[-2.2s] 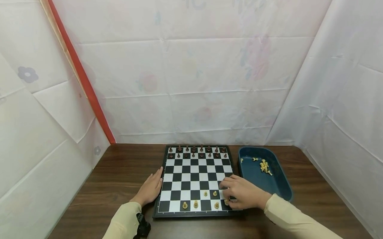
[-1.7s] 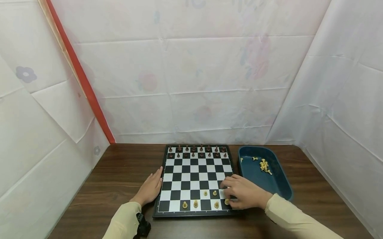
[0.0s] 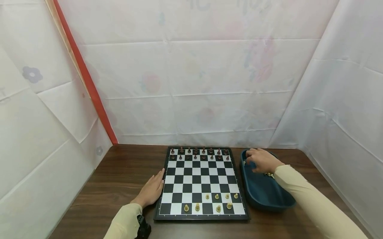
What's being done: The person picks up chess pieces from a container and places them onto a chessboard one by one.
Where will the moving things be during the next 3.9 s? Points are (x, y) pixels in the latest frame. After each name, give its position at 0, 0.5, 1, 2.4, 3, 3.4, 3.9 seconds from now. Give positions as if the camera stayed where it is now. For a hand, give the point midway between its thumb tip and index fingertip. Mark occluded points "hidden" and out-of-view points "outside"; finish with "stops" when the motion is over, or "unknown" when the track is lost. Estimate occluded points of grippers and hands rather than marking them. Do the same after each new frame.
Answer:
cream chess pawn: hidden hidden hidden hidden (244, 168) (233, 172) (213, 182)
right hand: (245, 169) (244, 168) (244, 166) (247, 168) (240, 169) (228, 175) (210, 182)

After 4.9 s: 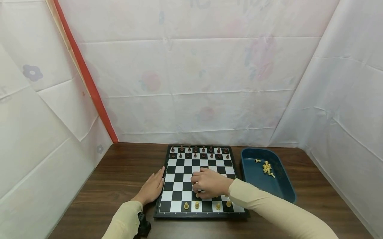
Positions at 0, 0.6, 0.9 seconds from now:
right hand: (191, 196) (195, 194) (201, 188)

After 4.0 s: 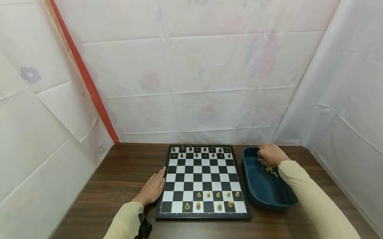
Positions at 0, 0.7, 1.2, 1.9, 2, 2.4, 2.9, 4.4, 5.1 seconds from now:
cream chess rook: (260, 160) (260, 160) (259, 160) (259, 161) (259, 161) (259, 161) (260, 161) (251, 174) (243, 194)
right hand: (257, 161) (259, 163) (259, 162) (256, 162) (256, 162) (257, 161) (258, 161) (249, 175) (240, 196)

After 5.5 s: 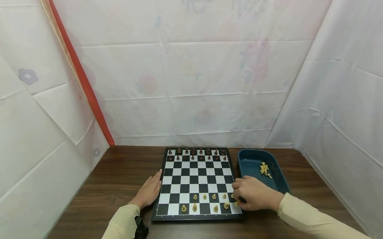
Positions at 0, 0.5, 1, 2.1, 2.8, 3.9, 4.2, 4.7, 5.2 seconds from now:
right hand: (233, 205) (232, 209) (232, 208) (252, 171) (260, 171) stops

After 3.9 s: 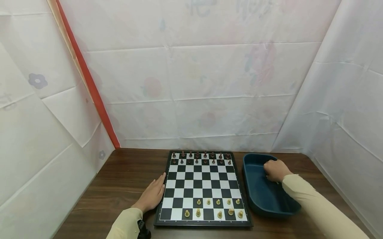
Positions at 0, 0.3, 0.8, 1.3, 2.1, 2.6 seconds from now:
cream chess pawn: hidden hidden hidden (267, 177) (248, 175) (227, 180)
right hand: (264, 176) (264, 178) (264, 178) (263, 176) (241, 178) (219, 184)

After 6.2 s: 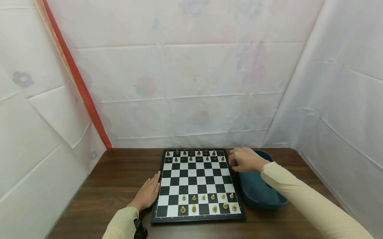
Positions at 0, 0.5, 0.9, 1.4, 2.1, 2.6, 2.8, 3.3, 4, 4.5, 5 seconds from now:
small cream chess piece: hidden hidden hidden hidden (258, 166) (257, 165) (257, 165) (256, 165) (256, 167) (255, 164) (239, 165)

